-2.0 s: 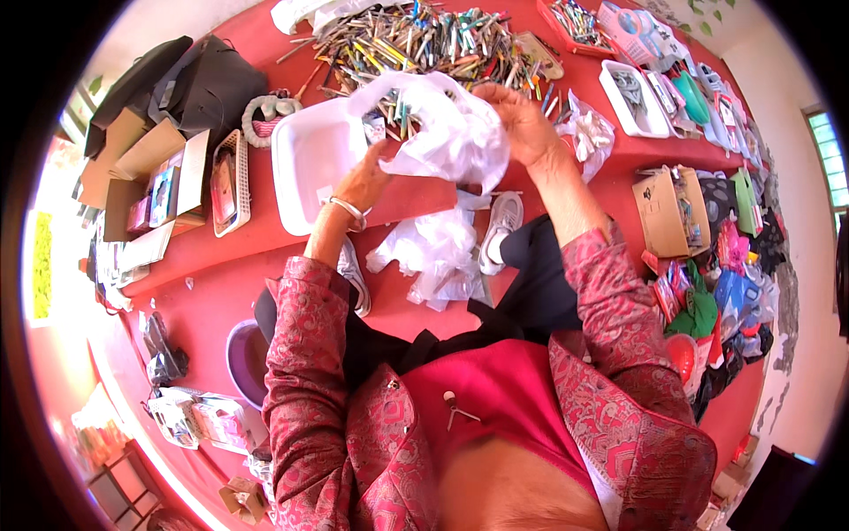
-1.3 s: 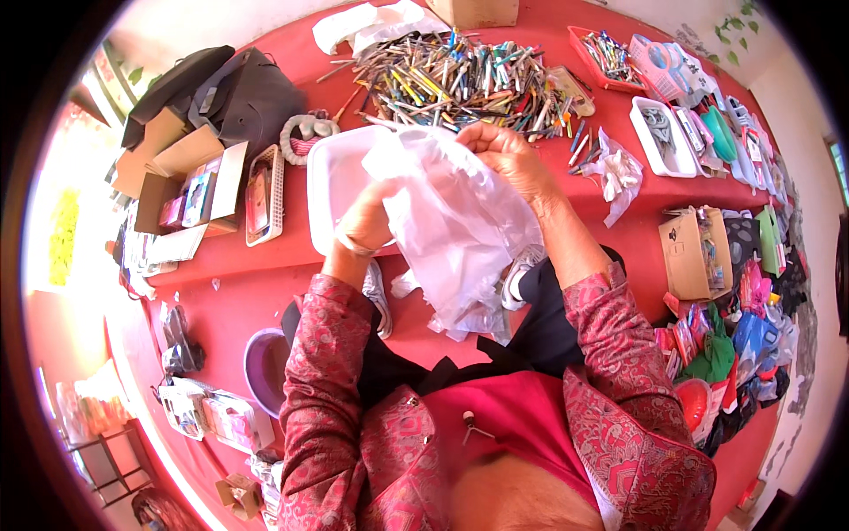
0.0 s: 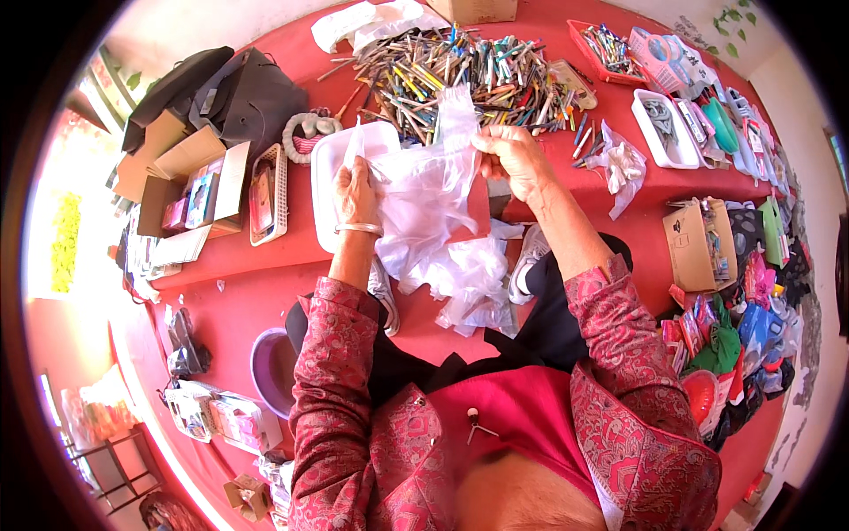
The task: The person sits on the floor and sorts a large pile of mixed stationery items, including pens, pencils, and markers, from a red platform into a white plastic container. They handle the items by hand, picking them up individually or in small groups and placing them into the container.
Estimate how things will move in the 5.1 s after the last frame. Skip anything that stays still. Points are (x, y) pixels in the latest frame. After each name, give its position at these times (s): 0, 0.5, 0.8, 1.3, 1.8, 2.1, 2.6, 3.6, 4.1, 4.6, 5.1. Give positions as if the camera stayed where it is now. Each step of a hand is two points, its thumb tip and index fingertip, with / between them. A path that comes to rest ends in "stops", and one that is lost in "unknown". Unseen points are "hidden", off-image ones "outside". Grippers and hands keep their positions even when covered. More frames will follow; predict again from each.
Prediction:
translucent white plastic bag: (422, 192) (438, 209) (439, 218) (423, 214) (405, 204) (401, 203) (395, 219) (376, 230) (416, 277) (411, 320) (378, 284)
small clear plastic scrap: hidden hidden hidden (486, 119) (485, 268) (458, 238) (448, 225) (434, 214) (419, 219) (404, 275) (393, 317)
left hand: (360, 154)/(372, 165) (402, 159)/(422, 165) (410, 165)/(427, 171) (384, 162)/(399, 169) (380, 152)/(397, 155) (375, 149)/(391, 149) (379, 163)/(396, 171) (356, 186)/(354, 192) (420, 220)/(436, 219) (412, 308)/(402, 284) (389, 262)/(381, 255)
right hand: (478, 139)/(476, 146) (466, 124)/(441, 161) (443, 174)/(448, 183) (489, 132)/(487, 136) (460, 268)/(441, 262) (439, 230)/(436, 223) (436, 206)/(417, 206) (420, 184)/(409, 199) (406, 183)/(394, 184) (445, 152)/(448, 169) (407, 240)/(411, 234)

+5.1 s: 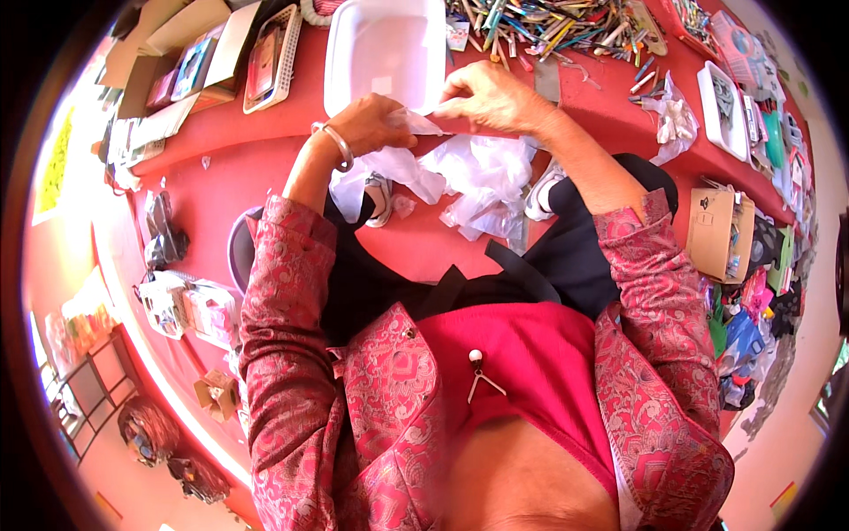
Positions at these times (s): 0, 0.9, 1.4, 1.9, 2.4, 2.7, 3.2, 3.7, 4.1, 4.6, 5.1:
translucent white plastic bag: (391, 162) (465, 86) (498, 37) (463, 36) (467, 35) (444, 41) (438, 63) (483, 56) (487, 29) (491, 43) (495, 8)
left hand: (410, 138)/(400, 129) (441, 86)/(466, 45) (463, 129)/(485, 122) (446, 40)/(477, 48) (388, 26)/(452, 21) (389, 22)/(450, 19) (428, 54)/(444, 44) (461, 40)/(477, 29) (443, 16)/(435, 20) (418, 40)/(423, 11) (369, 28)/(370, 17)
right hand: (442, 113)/(446, 109) (466, 36)/(450, 67) (516, 13)/(513, 25) (448, 47)/(470, 70) (417, 34)/(428, 25) (429, 40)/(439, 5) (444, 55)/(428, 43) (509, 27)/(522, 36) (539, 22)/(553, 30) (579, 29)/(569, 11) outside

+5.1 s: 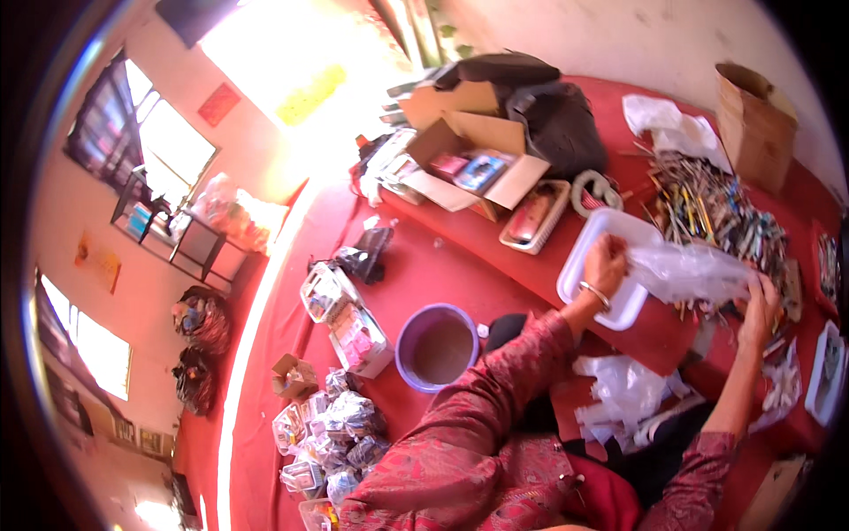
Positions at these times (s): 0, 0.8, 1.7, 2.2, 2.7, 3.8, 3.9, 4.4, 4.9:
translucent white plastic bag: (687, 272) (677, 306) (660, 301) (664, 275) (654, 309) (650, 271) (660, 276) (692, 280) (681, 265)
left hand: (616, 255)/(619, 248) (654, 288)/(656, 267) (622, 296)/(616, 285) (614, 286)/(614, 283) (621, 266)/(613, 259) (626, 253)/(628, 244) (633, 259)/(636, 250) (634, 289)/(639, 286) (627, 262)/(640, 242)
right hand: (751, 272)/(749, 266) (672, 284)/(673, 275) (702, 318)/(701, 316) (701, 311)/(696, 303) (711, 294)/(716, 291) (674, 297)/(671, 291) (639, 294)/(635, 284) (728, 259)/(719, 268) (687, 267)/(697, 262)

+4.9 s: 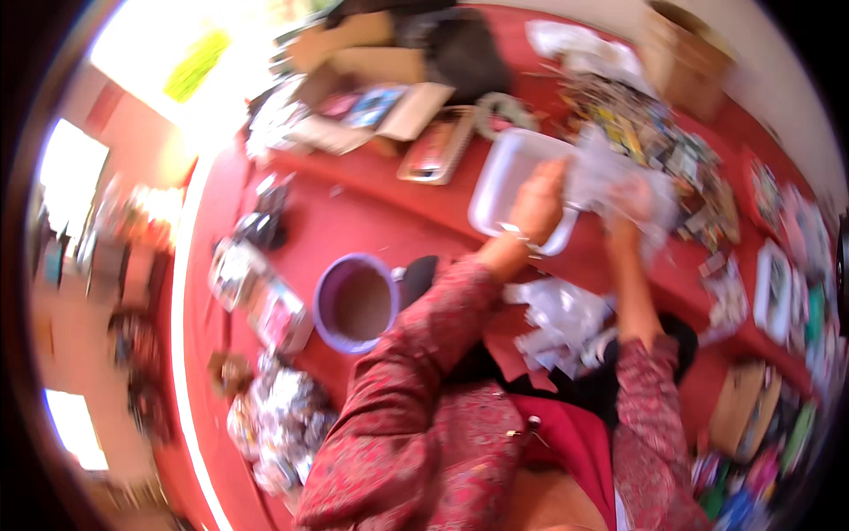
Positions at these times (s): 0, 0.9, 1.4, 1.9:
translucent white plastic bag: (617, 186) (630, 186) (649, 200) (640, 172)
left hand: (557, 182)/(572, 160) (569, 219)/(613, 200) (568, 184)/(564, 192) (551, 178)/(548, 196)
right hand: (620, 187)/(630, 183) (602, 171)/(617, 149) (636, 161)/(653, 153) (641, 165)/(691, 145)

